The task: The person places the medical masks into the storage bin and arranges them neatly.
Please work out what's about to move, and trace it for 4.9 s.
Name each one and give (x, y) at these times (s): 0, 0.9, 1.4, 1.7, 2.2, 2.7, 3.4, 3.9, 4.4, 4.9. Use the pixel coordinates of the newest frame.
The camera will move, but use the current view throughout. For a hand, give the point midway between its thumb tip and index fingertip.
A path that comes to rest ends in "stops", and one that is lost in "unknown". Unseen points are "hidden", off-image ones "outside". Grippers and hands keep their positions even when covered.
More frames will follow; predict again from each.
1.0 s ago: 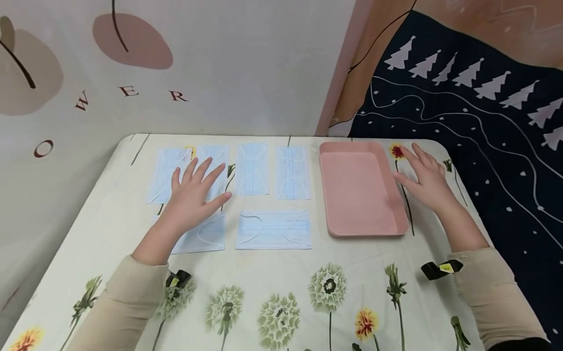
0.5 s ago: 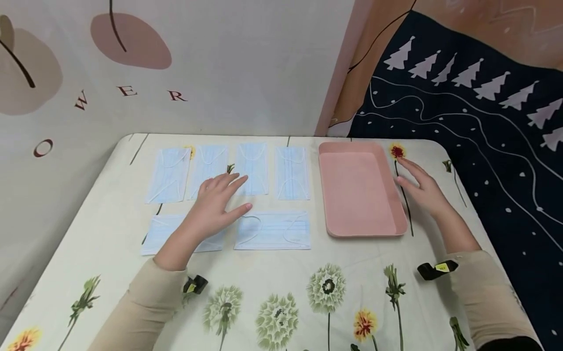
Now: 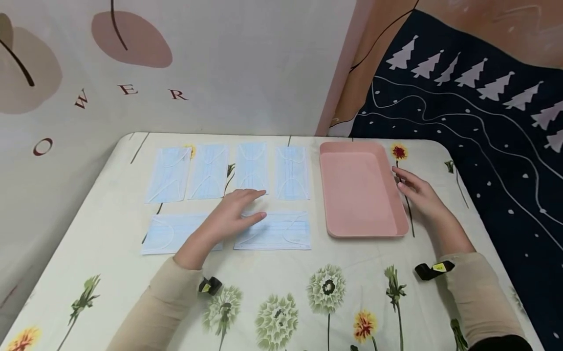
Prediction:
light blue medical mask: (273, 231) (273, 231) (273, 232) (273, 232) (274, 234) (275, 237) (282, 211) (300, 193) (318, 182) (333, 176)
left hand: (257, 203) (267, 216) (268, 216) (268, 216) (268, 221) (267, 222) (273, 200) (285, 185) (304, 176) (320, 168)

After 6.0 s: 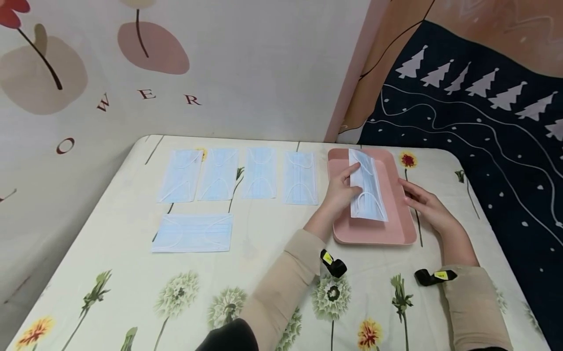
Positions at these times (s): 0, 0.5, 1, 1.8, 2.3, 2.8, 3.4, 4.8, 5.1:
light blue medical mask: (366, 185) (367, 192) (367, 196) (371, 197) stops
left hand: (353, 176) (354, 182) (349, 187) (355, 191) (358, 190) (362, 182) (351, 172) (290, 168) (287, 169)

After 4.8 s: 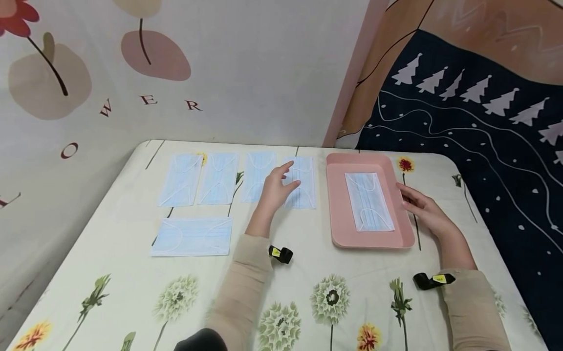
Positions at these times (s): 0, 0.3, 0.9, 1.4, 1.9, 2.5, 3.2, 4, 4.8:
light blue medical mask: (300, 182) (300, 182) (300, 182) (300, 183) (300, 182) (302, 182) (302, 175) (321, 170) (358, 184)
left hand: (289, 172) (286, 173) (284, 177) (285, 178) (286, 180) (286, 179) (285, 172) (304, 167) (340, 180)

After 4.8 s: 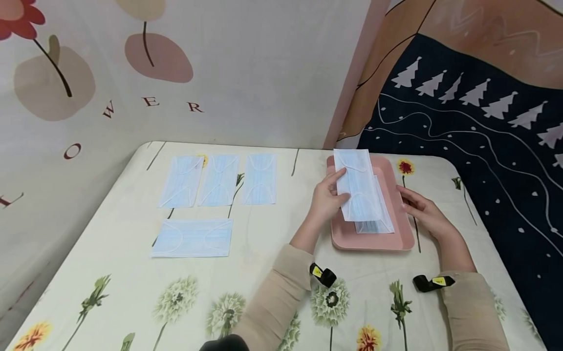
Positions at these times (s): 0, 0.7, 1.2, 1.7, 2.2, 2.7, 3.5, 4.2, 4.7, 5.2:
light blue medical mask: (358, 185) (367, 198) (371, 202) (373, 203) (371, 205) (369, 205) stops
left hand: (340, 181) (356, 193) (354, 197) (357, 200) (356, 200) (355, 200) (355, 200) (358, 192) (343, 182) (308, 172)

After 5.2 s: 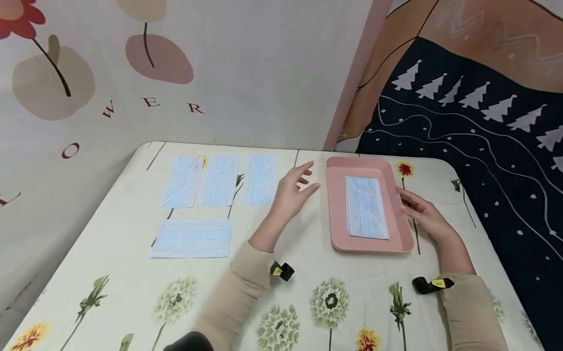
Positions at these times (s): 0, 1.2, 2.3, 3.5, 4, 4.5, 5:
light blue medical mask: (260, 180) (260, 180) (260, 180) (260, 179) (263, 173) (267, 168) (282, 169)
left hand: (309, 173) (249, 170) (243, 175) (244, 175) (249, 168) (256, 164) (266, 164)

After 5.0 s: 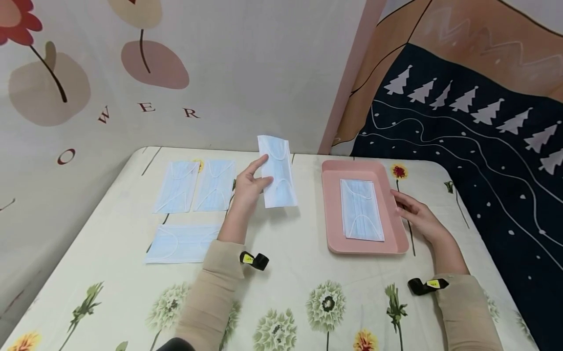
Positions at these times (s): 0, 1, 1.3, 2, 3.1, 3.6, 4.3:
light blue medical mask: (277, 172) (325, 182) (339, 185) (361, 198) (364, 209) stops
left hand: (262, 167) (309, 175) (324, 177) (349, 190) (350, 199) (352, 204) (356, 197)

